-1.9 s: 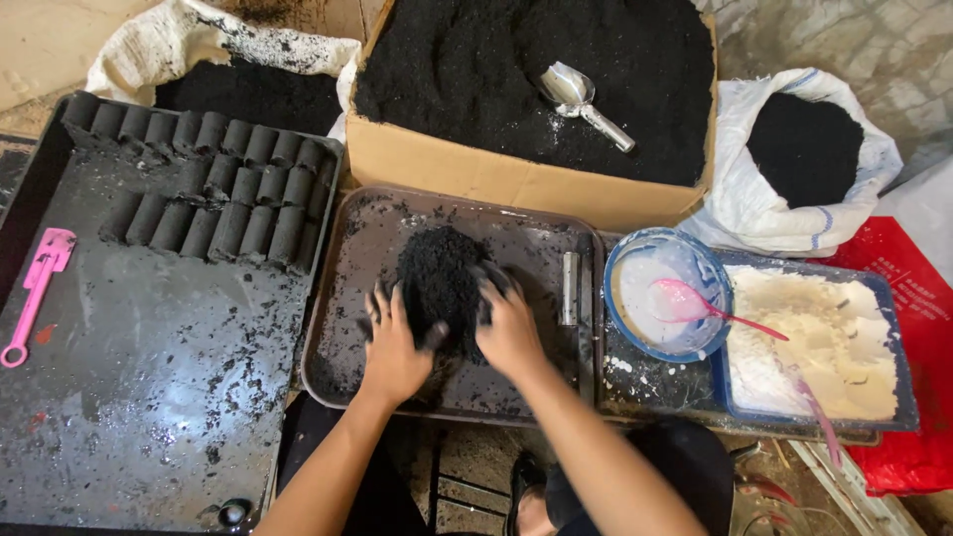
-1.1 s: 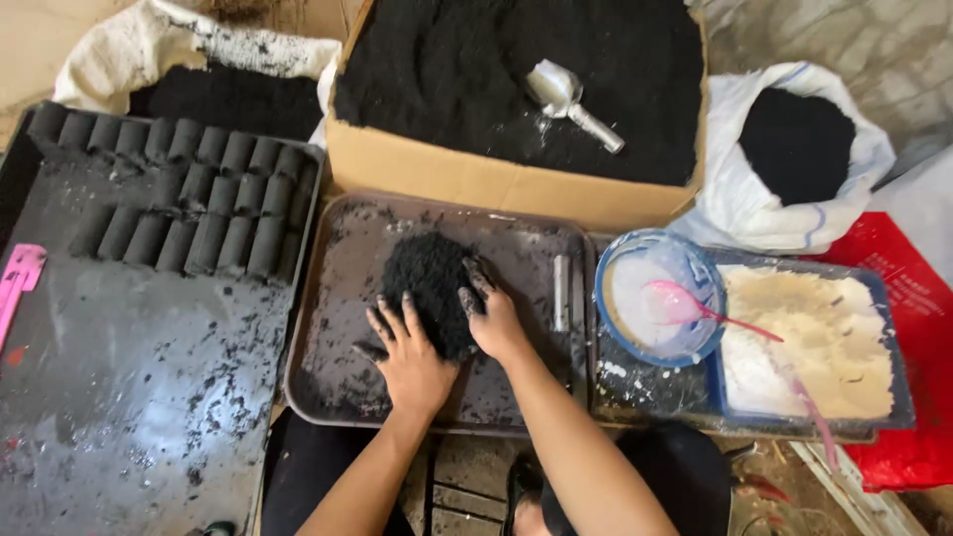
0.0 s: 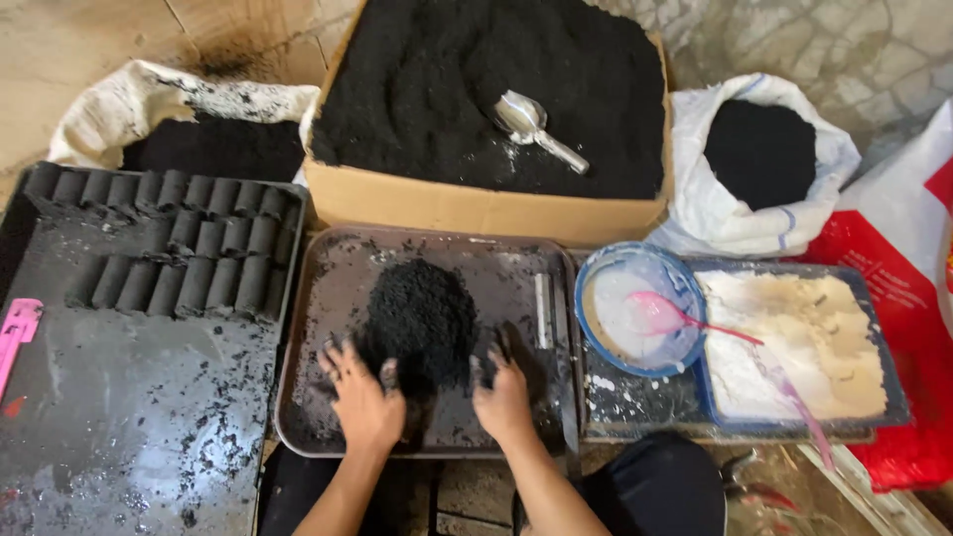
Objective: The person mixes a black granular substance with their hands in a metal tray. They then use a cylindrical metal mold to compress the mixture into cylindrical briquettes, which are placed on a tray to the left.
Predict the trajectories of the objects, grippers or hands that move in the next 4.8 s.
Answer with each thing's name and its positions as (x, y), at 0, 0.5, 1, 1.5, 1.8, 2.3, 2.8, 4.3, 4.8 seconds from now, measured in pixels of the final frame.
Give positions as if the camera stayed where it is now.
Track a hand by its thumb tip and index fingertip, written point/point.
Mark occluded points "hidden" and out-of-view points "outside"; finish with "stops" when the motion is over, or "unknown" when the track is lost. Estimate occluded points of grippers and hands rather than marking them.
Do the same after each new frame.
cylindrical metal mold tube: (543, 310) (543, 310) (543, 310) (544, 291) (545, 291) (491, 343) (484, 358) (523, 333) (518, 322)
left hand: (394, 363)/(343, 338) (381, 292)/(372, 268) (386, 272)/(394, 250) (415, 339)/(360, 295) (410, 373)/(362, 339) (470, 377)/(470, 337) (466, 382)/(458, 375) (442, 424)/(413, 374) (447, 372)/(420, 308)
right hand: (471, 364)/(484, 354) (441, 282)/(446, 283) (431, 273)/(431, 269) (514, 317)/(521, 283) (527, 330)/(549, 295) (497, 373)/(513, 345) (534, 390)/(549, 378) (513, 361)/(515, 332) (502, 351)/(505, 328)

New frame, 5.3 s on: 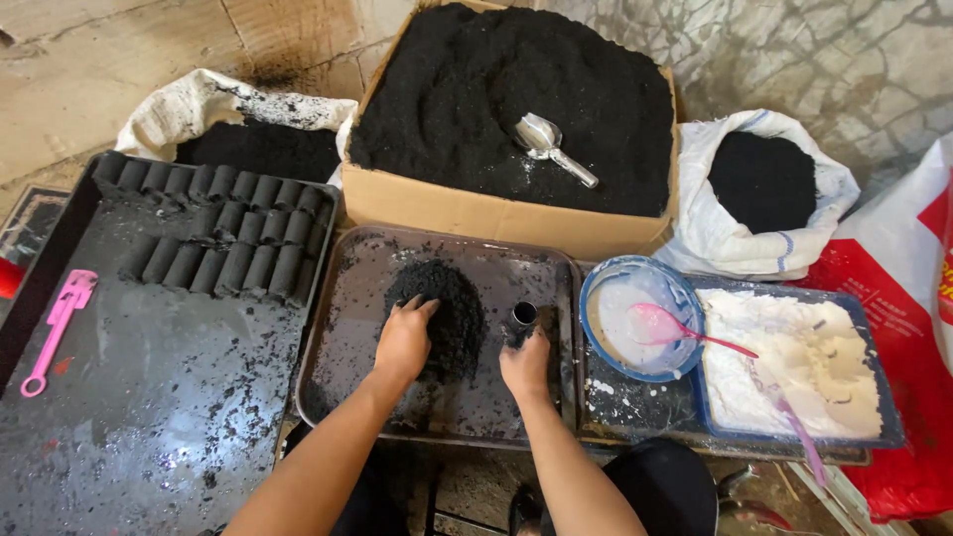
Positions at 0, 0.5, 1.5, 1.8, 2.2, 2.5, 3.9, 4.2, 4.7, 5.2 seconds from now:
left hand: (419, 328)/(433, 303) (434, 360)/(432, 295) (459, 332)/(456, 305) (445, 344)/(444, 305) (439, 343)/(428, 301) (429, 344)/(432, 309) (429, 315)/(445, 303) (423, 359)/(445, 308) (415, 330)/(437, 310) (484, 300)/(499, 289)

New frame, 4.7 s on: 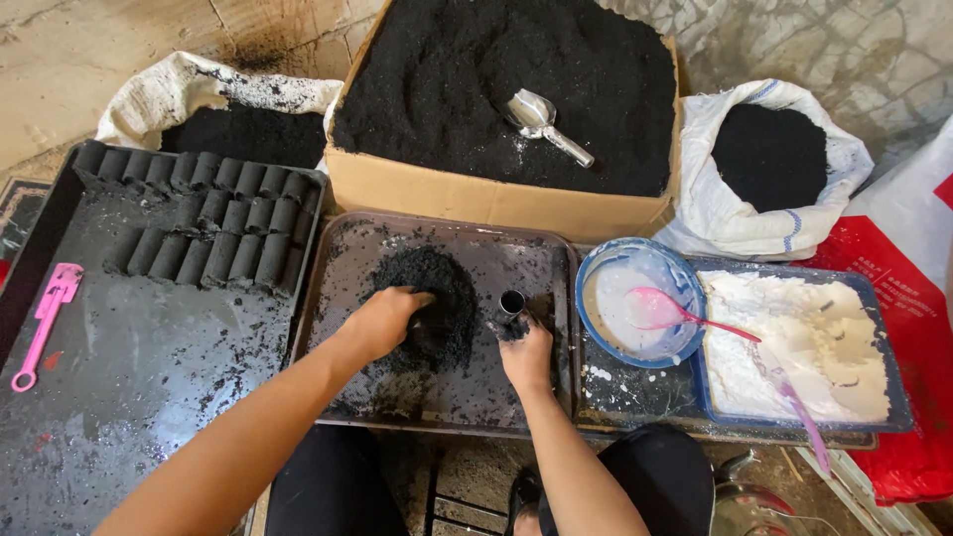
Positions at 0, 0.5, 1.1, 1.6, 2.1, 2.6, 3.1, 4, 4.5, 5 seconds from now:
left hand: (405, 318)/(427, 297) (473, 287)/(489, 275) (498, 285)/(501, 290) (499, 282)/(499, 290) (505, 280)/(508, 285) (498, 284)/(501, 286) (520, 293)/(528, 288) (486, 288)/(516, 277) (483, 331)/(489, 304) (447, 346)/(471, 335)

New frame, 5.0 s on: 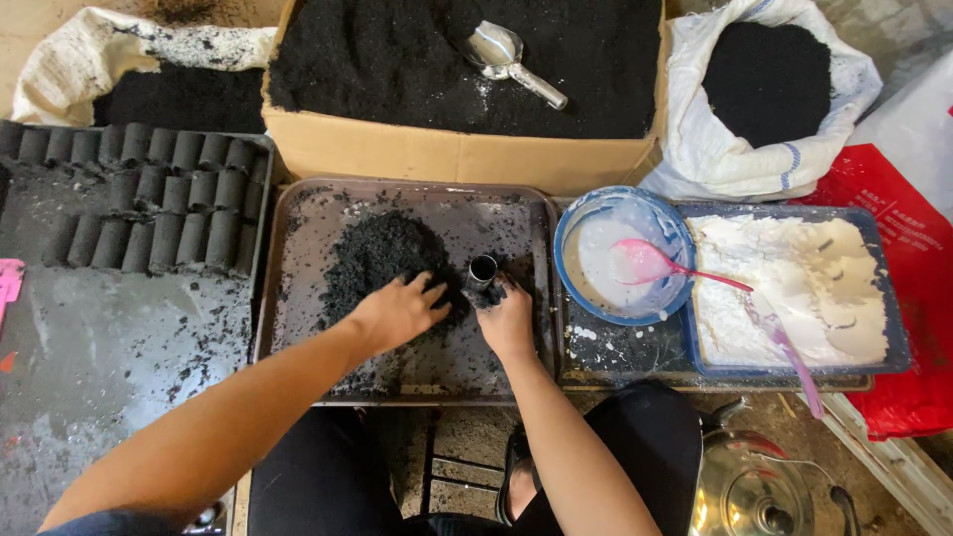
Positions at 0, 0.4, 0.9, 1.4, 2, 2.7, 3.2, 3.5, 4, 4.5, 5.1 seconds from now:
mound of damp black granular mixture: (386, 272) (389, 279) (395, 301) (402, 298) (402, 298) (402, 298) (402, 298) (402, 298) (402, 298) (401, 284) (398, 285)
left hand: (412, 324)/(438, 310) (404, 300)/(416, 293) (416, 267)/(425, 267) (458, 250)/(462, 256) (471, 258)/(471, 262) (471, 255)/(470, 259) (467, 250)/(468, 259) (464, 266)/(468, 268) (467, 269)/(479, 270) (415, 306)/(411, 244) (373, 289)/(387, 281)

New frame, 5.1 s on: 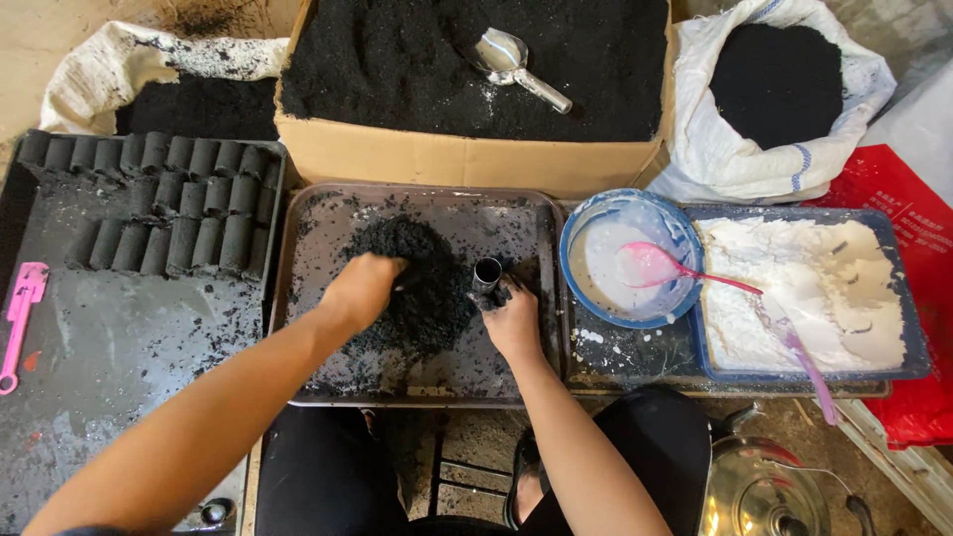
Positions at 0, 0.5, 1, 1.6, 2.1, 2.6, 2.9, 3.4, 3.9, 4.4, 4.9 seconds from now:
left hand: (381, 288)/(395, 281) (426, 253)/(429, 251) (464, 268)/(462, 265) (475, 261)/(475, 266) (477, 257)/(481, 261) (481, 255)/(482, 261) (459, 254)/(486, 248) (415, 277)/(393, 233) (383, 320)/(394, 271) (411, 276)/(409, 267) (473, 252)/(468, 240)

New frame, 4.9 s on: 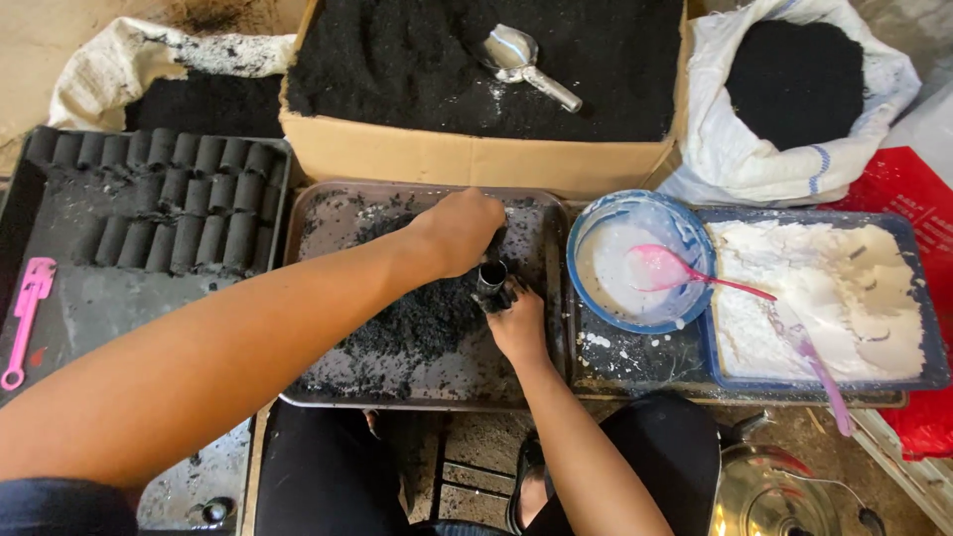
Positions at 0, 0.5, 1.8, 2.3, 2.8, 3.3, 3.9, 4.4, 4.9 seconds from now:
mound of damp black granular mixture: (412, 302) (412, 302) (412, 302) (412, 302) (412, 302) (405, 278) (399, 278) (410, 279) (412, 299)
left hand: (477, 253)/(472, 241) (486, 249)/(482, 249) (487, 255)/(487, 256) (484, 265)/(486, 261) (476, 260)/(507, 254) (459, 305)/(481, 270) (434, 335)/(452, 307) (421, 298)/(442, 294) (465, 257)/(469, 260)

